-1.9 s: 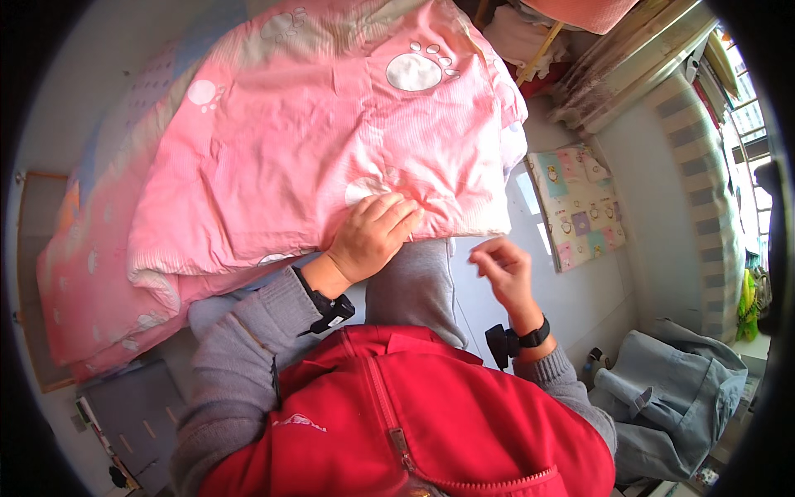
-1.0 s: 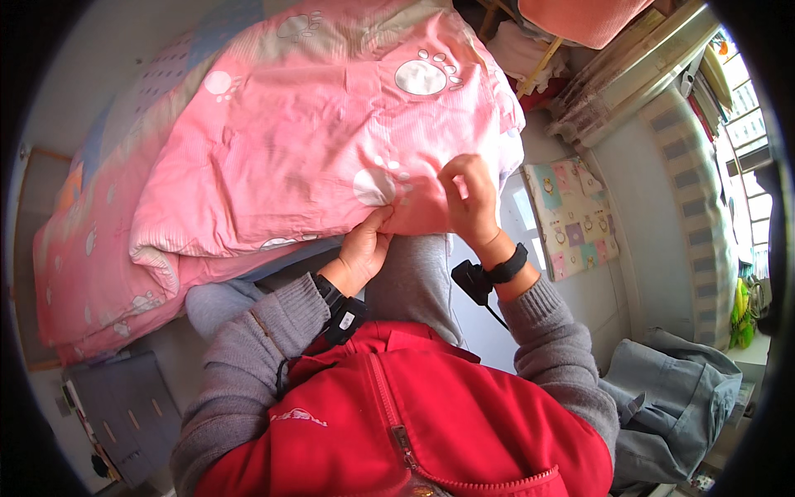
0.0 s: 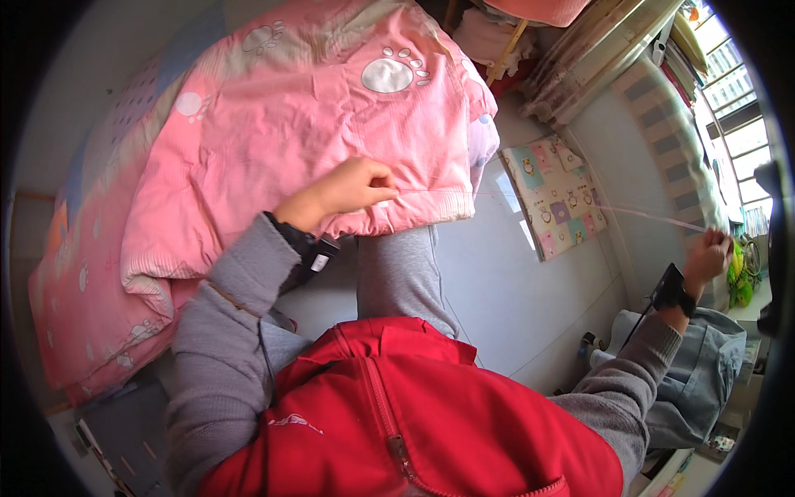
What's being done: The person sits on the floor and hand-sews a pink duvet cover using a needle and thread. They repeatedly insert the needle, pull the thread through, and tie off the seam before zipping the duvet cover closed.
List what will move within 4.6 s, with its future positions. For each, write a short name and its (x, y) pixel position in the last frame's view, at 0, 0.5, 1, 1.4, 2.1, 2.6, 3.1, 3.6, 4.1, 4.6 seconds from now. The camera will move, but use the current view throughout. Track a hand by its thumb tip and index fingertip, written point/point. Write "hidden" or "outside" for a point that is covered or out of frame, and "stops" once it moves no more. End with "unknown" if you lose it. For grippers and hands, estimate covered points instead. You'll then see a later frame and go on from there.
sewing needle with pink thread: (708, 231) (674, 234) (405, 206) (403, 191) (395, 198) (396, 196) (382, 194) stops
left hand: (393, 196)/(390, 193) (367, 219)/(374, 210) (357, 217)/(357, 203) (354, 222)/(361, 207) (358, 221)/(363, 204) (355, 219)/(362, 209) (354, 220)/(359, 201) (353, 217)/(360, 201) stops
right hand: (717, 228)/(714, 241) (676, 230)/(674, 228) (414, 212)/(413, 207) (412, 194)/(411, 188) (407, 199)/(404, 195) (408, 197)/(406, 193) (389, 198)/(386, 190) (387, 193)/(389, 189) (388, 189)/(396, 182) (387, 194)/(392, 191)

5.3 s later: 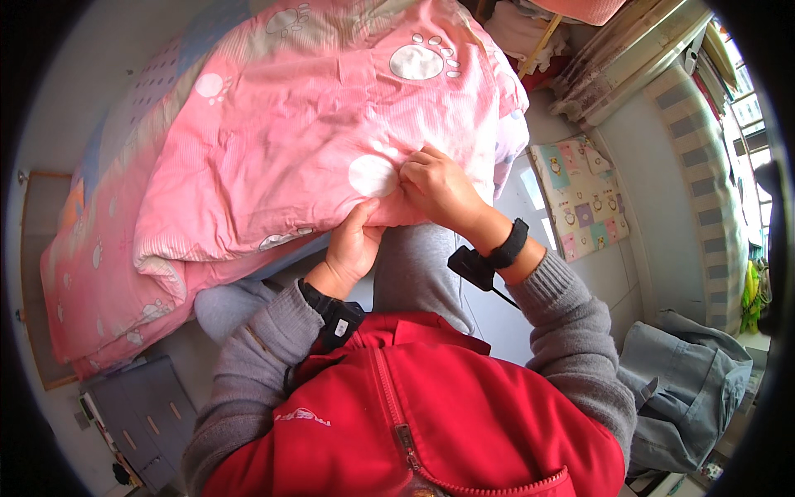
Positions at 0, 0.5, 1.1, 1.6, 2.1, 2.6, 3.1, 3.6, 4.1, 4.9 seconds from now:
sewing needle with pink thread: (400, 179) hidden hidden hidden (474, 251) (591, 368) (445, 271) (424, 231) (399, 187) (399, 167)
left hand: (370, 200)/(384, 190) (367, 179)/(383, 166) (363, 185)/(378, 174) (366, 183)/(385, 170) (364, 181)/(383, 168) (369, 186)/(387, 174) (371, 205)/(395, 201) (377, 199)/(396, 172) (345, 157)/(352, 140) (343, 143)/(343, 126)
right hand: (402, 184)/(406, 181) (403, 230)/(402, 223) (397, 189)/(395, 172) (472, 210)/(470, 189) (486, 234)/(483, 236) (587, 368)/(588, 369) (455, 272)/(448, 269) (408, 202)/(402, 204) (404, 190)/(401, 187) (401, 172)/(402, 173)

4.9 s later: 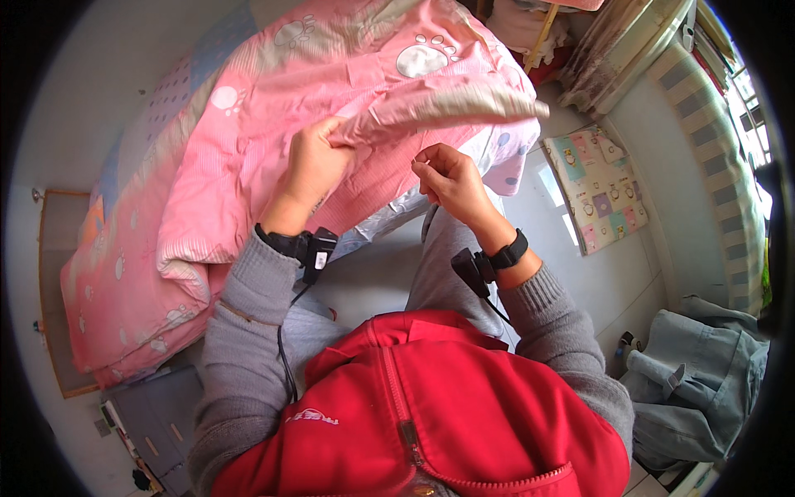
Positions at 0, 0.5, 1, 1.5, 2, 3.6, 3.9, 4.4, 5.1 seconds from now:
sewing needle with pink thread: (412, 162) (383, 146) hidden hidden hidden hidden hidden hidden hidden
left hand: (357, 142)/(356, 126) (350, 134)/(349, 119) (368, 163)/(360, 140) (383, 196)/(389, 173) (379, 193)/(380, 174) (382, 201)/(390, 167) (392, 203)/(391, 173) (384, 200)/(390, 170) (385, 204)/(393, 172)
right hand: (414, 166)/(415, 167) (387, 152)/(391, 152) (390, 160)/(391, 154) (411, 193)/(408, 177) (414, 199)/(411, 184) (410, 195)/(411, 175) stops

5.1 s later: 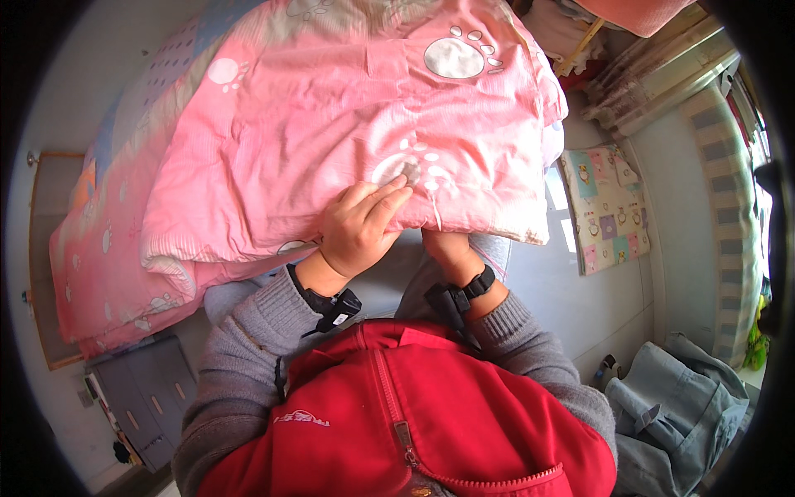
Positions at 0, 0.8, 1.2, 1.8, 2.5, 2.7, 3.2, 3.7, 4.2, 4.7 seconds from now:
pink paw-print duvet: (350, 125) (351, 123) (348, 126) (346, 125) (342, 133) (345, 134) (342, 135) (340, 139) (337, 141) (332, 146)
sewing needle with pink thread: hidden hidden hidden (410, 190) (703, 317) (685, 291) (428, 199) (415, 202) (413, 196) (397, 186)
left hand: (394, 218)/(408, 187) (394, 228)/(413, 193) (402, 227)/(416, 198) (408, 225)/(415, 206) (392, 260)/(395, 240) (383, 251)/(385, 238) (371, 209)/(376, 201) (373, 214)/(374, 199) (372, 214)/(376, 204) (377, 216)/(381, 204)
right hand: (417, 202)/(418, 183) (449, 196)/(428, 178) (471, 218)/(471, 212) (417, 190)/(418, 182) (722, 317)/(717, 320) (697, 289)/(696, 286) (443, 202)/(444, 198) (427, 204)/(426, 200) (425, 201)/(422, 190) (408, 178)/(403, 167)

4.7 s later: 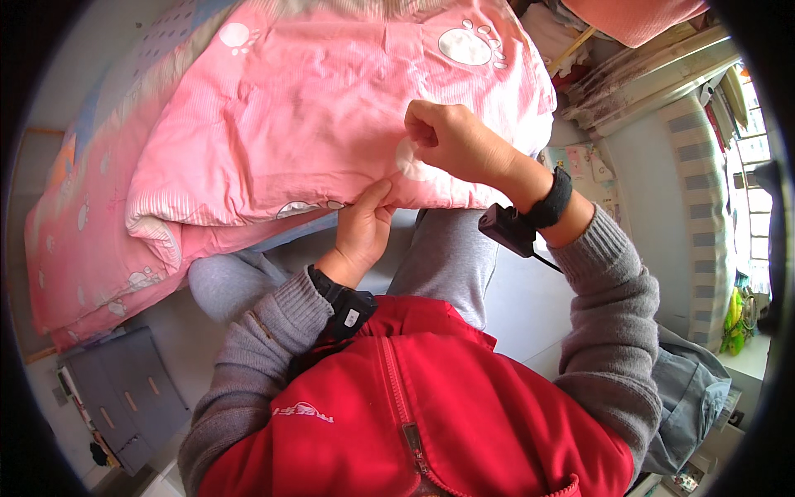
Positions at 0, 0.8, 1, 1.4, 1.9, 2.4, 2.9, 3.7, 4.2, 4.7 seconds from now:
sewing needle with pink thread: (411, 152) (413, 154) (411, 153) (414, 154) (420, 148) (419, 151) (408, 158) (428, 147) (417, 154) (415, 152)
right hand: (423, 144)/(418, 134) (422, 152)/(427, 151) (421, 151)/(426, 151) (426, 151)/(433, 147) (426, 151)/(431, 145) (428, 155)/(431, 154) (417, 158)/(423, 156) (436, 150)/(440, 149) (424, 158)/(429, 155) (424, 156)/(429, 152)

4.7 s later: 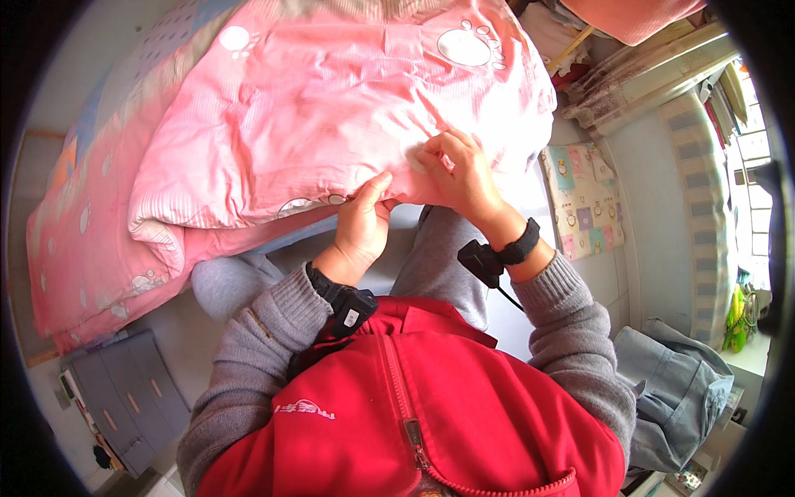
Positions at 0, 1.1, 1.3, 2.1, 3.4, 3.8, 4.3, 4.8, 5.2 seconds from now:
sewing needle with pink thread: (416, 153) hidden hidden hidden hidden (468, 215) (587, 317) (415, 204) (440, 160)
left hand: (382, 176)/(389, 173) (380, 171)/(395, 159) (377, 168)/(392, 154) (374, 162)/(384, 151) (377, 164)/(390, 152) (374, 162)/(386, 149) (376, 162)/(394, 146) (390, 230)/(400, 209) (377, 158)/(386, 138)
right hand: (425, 157)/(430, 153) (434, 206)/(439, 203) (413, 202)/(412, 191) (447, 200)/(444, 182) (488, 194)/(481, 183) (498, 192)/(492, 192) (587, 310)/(584, 312) (422, 215)/(419, 205) (442, 171)/(440, 165)

